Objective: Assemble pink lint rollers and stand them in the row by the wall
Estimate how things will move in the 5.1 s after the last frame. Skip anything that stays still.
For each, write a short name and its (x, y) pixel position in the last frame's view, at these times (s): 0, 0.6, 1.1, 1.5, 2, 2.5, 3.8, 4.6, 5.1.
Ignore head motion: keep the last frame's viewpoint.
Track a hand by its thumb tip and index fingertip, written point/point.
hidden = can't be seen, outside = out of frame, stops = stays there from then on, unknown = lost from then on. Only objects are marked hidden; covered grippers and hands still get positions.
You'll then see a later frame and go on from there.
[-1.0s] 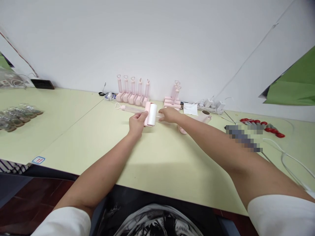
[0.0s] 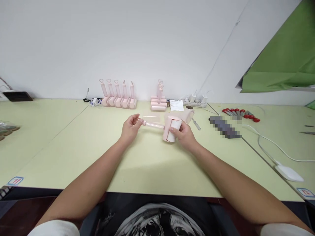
white adhesive roll: (174, 130) (165, 135) (168, 133) (169, 130) (171, 127) (176, 124) (166, 134) (166, 139) (166, 140)
pink roller frame: (167, 128) (161, 133) (165, 129) (165, 129) (167, 134) (168, 135) hidden (130, 127) (130, 127)
translucent pink handle tube: (154, 125) (150, 140) (154, 142) (154, 140) (154, 135) hidden (120, 129) stops
pink heart-shaped handle cap: (142, 122) (138, 142) (142, 147) (142, 144) (139, 138) hidden (109, 130) stops
round pink end cap: hidden hidden hidden hidden hidden hidden (161, 131) (159, 138) (159, 139)
left hand: (145, 120)/(141, 116) (162, 136)/(165, 131) (163, 136)/(164, 127) (163, 131)/(164, 125) (166, 122)/(168, 118) (161, 120)/(165, 118) (143, 122)/(145, 120) (159, 142)/(160, 135) (158, 141)/(160, 137)
right hand: (169, 128)/(170, 123) (160, 140)/(160, 129) (163, 137)/(164, 125) (164, 133)/(166, 120) (169, 125)/(170, 117) (176, 119)/(177, 115) (162, 137)/(160, 125) (161, 144)/(158, 136) (162, 145)/(158, 137)

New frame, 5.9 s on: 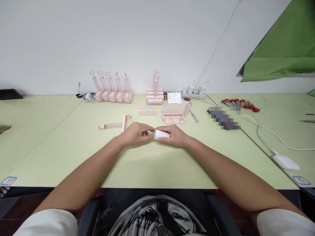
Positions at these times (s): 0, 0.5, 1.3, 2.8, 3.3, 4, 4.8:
white adhesive roll: (162, 135) (162, 134) (161, 135) (160, 133) (166, 129) (164, 134) (153, 123)
round pink end cap: (155, 134) (154, 134) (153, 134) (151, 132) (147, 132) stops
left hand: (151, 137)/(156, 133) (152, 136)/(155, 133) (152, 137)/(152, 133) (153, 134)/(149, 130) (146, 135)/(146, 133) (158, 130)/(157, 121) (147, 121)/(147, 118)
right hand: (158, 140)/(153, 133) (158, 140)/(153, 133) (158, 141)/(152, 134) (156, 138)/(152, 129) (161, 128)/(159, 123) (160, 124)/(157, 128) (164, 125)/(160, 123)

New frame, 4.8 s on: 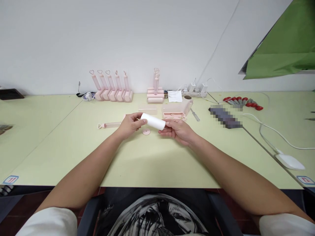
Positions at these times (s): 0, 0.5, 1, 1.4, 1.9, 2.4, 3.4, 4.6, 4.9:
white adhesive roll: (153, 122) (154, 122) (154, 121) (154, 120) (145, 117) (130, 103) (132, 105) stops
pink roller frame: (123, 123) (123, 123) (123, 123) (123, 123) (123, 123) (123, 123) (123, 123) (157, 136) (155, 135)
translucent pink handle tube: (113, 125) (113, 125) (113, 125) (113, 125) (113, 125) hidden hidden (147, 135) (146, 134)
round pink end cap: (165, 126) (166, 125) (167, 124) (166, 120) (163, 122) (153, 132) (152, 131) hidden hidden
left hand: (148, 120)/(148, 116) (148, 122)/(148, 116) (148, 121)/(147, 117) (148, 119)/(146, 121) (138, 110)/(136, 114) (127, 97)/(120, 92) (126, 104)/(122, 101) (151, 138)/(150, 136) (150, 138)/(151, 138)
right hand: (165, 124)/(160, 121) (165, 123)/(162, 120) (162, 124)/(162, 118) (164, 126)/(162, 115) (164, 128)/(160, 119) (154, 134)/(153, 134) (153, 134)/(151, 133) stops

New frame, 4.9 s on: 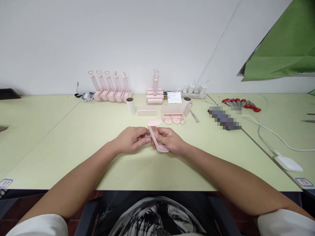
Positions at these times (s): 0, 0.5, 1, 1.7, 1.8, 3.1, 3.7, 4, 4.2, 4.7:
pink roller frame: (155, 137) (164, 121) (144, 116) (148, 117) stops
translucent pink handle tube: (145, 136) (138, 126) (126, 116) (127, 117) (127, 117) (132, 120) (152, 136) (154, 142) (163, 145) (158, 144)
pink heart-shaped handle cap: hidden hidden hidden hidden hidden hidden (139, 134) (148, 142) (153, 141) (151, 142)
round pink end cap: (145, 133) (145, 133) (145, 133) (144, 133) (143, 134) (144, 123) stops
left hand: (150, 140)/(150, 139) (143, 127)/(137, 131) (132, 119)/(126, 123) (133, 119)/(127, 124) (134, 120)/(127, 124) (135, 125)/(132, 125) (147, 139)/(146, 135) (156, 148)/(150, 144) (157, 147)/(152, 142) (155, 144)/(148, 146)
right hand: (155, 135)/(150, 137) (163, 120)/(163, 123) (148, 115)/(149, 116) (146, 133)/(146, 129) (143, 151)/(143, 137) (141, 135)/(141, 123) (156, 135)/(161, 138) (151, 142)/(157, 147) (155, 141)/(160, 148) (153, 143)/(160, 149)

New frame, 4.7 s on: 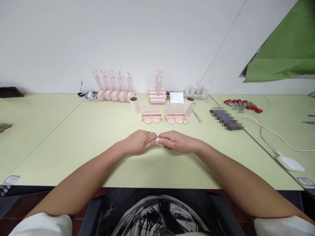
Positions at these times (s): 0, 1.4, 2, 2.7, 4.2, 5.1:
translucent pink handle tube: (163, 142) (164, 110) (165, 83) (138, 106) stops
pink heart-shaped handle cap: (157, 140) (131, 120) (141, 124) (144, 122) stops
left hand: (159, 143)/(152, 145) (136, 121)/(130, 127) (145, 125)/(139, 131) (145, 124)/(142, 129) (143, 126)/(139, 129) (141, 127)/(138, 130)
right hand: (157, 141)/(164, 148) (159, 113)/(159, 107) (158, 90)/(160, 80) (137, 105)/(137, 102) (157, 138)/(159, 139) (158, 141)/(157, 140)

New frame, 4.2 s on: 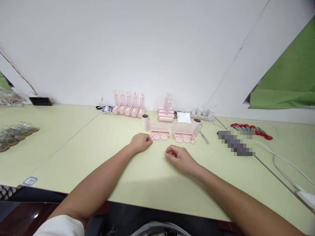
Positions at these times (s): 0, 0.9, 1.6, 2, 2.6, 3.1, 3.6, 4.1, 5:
complete pink lint roller: (141, 108) (141, 108) (141, 108) (141, 108) (141, 108) (142, 109) (142, 105) (160, 109) (163, 143)
left hand: (151, 141)/(148, 144) (151, 142)/(147, 145) (151, 143)/(147, 145) (151, 144)/(147, 145) (139, 121)/(137, 123) (143, 101)/(139, 101) (143, 102)/(141, 101) (159, 102)/(155, 104) (170, 145)/(166, 143)
right hand: (166, 155)/(167, 156) (166, 158)/(166, 157) (167, 158)/(166, 156) (176, 146)/(175, 145) (170, 154)/(169, 153) (170, 154)/(168, 154) (169, 155)/(168, 155) (170, 148)/(168, 148) (173, 147)/(170, 143)

